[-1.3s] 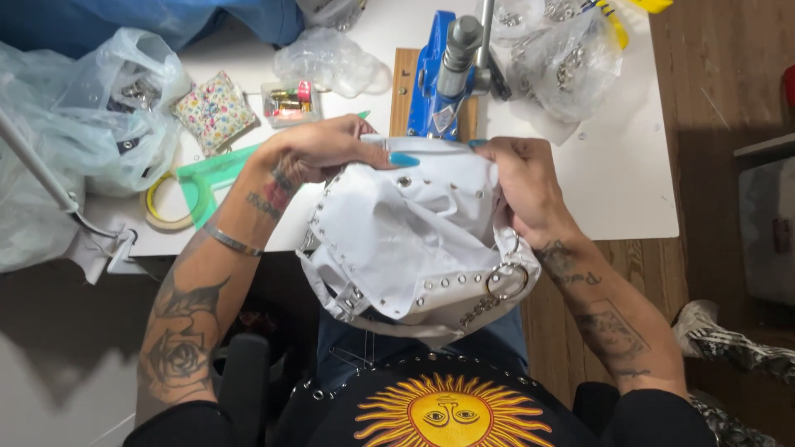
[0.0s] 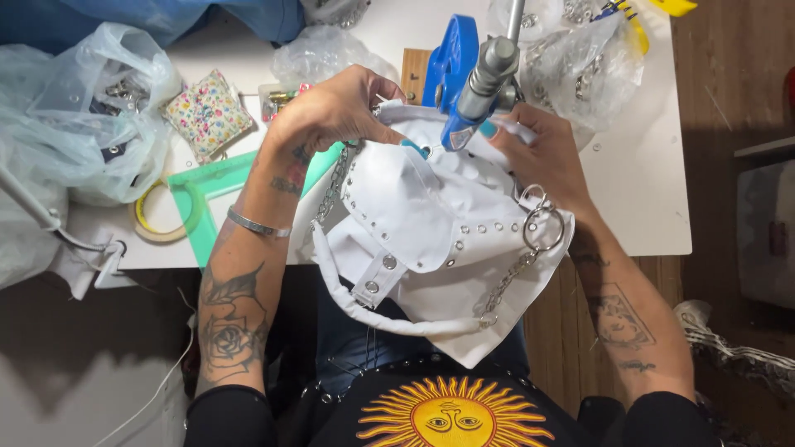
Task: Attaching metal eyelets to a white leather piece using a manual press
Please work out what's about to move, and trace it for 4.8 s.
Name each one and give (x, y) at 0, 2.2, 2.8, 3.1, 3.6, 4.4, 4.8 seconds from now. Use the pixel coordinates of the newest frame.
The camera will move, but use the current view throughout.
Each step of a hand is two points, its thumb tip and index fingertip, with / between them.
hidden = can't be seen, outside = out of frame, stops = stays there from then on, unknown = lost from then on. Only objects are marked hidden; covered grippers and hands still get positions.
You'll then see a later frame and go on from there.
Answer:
white leather bag with eyelets and chain: (437, 226) (423, 219) stops

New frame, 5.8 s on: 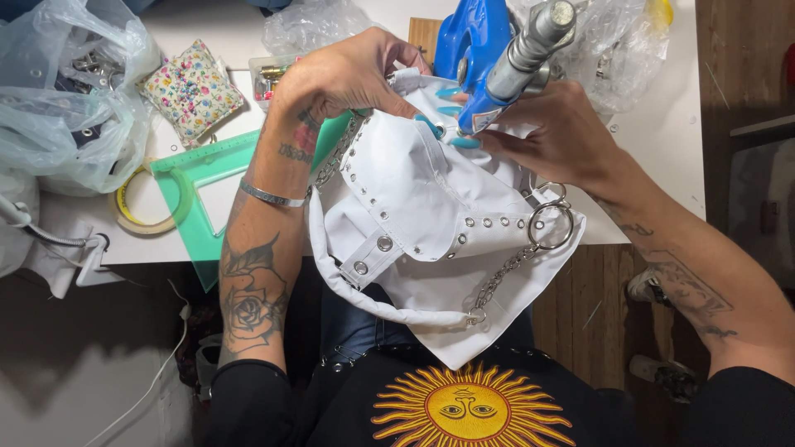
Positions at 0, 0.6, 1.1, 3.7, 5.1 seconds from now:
white leather bag with eyelets and chain: (439, 217) (441, 217) (442, 219) (467, 220) (441, 220)
right hand: (475, 139)/(482, 137) (474, 137)/(476, 123) (478, 136)/(472, 121) (512, 124)/(501, 111) (511, 122)/(509, 88)

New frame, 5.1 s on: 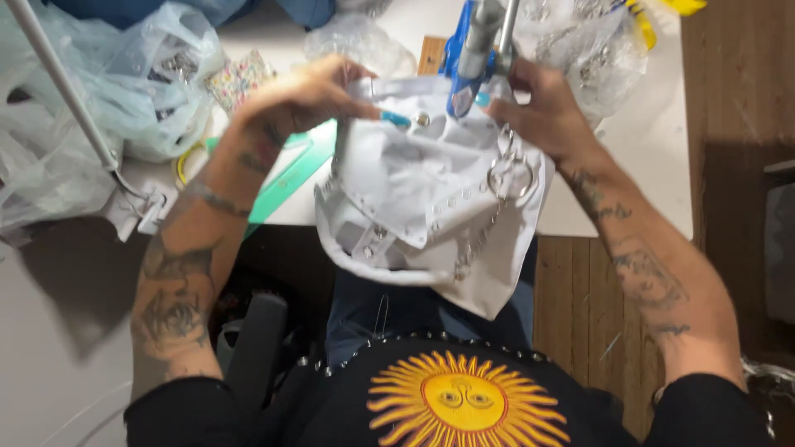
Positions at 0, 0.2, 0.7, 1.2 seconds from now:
white leather bag with eyelets and chain: (429, 192) (428, 211) (437, 277) (448, 299)
left hand: (379, 123)/(386, 101) (367, 155)/(382, 136) (402, 278)/(404, 279) (403, 267)/(392, 278)
right hand: (487, 111)/(487, 85) (471, 133)/(473, 100) (481, 251)/(486, 208) (502, 268)/(497, 272)

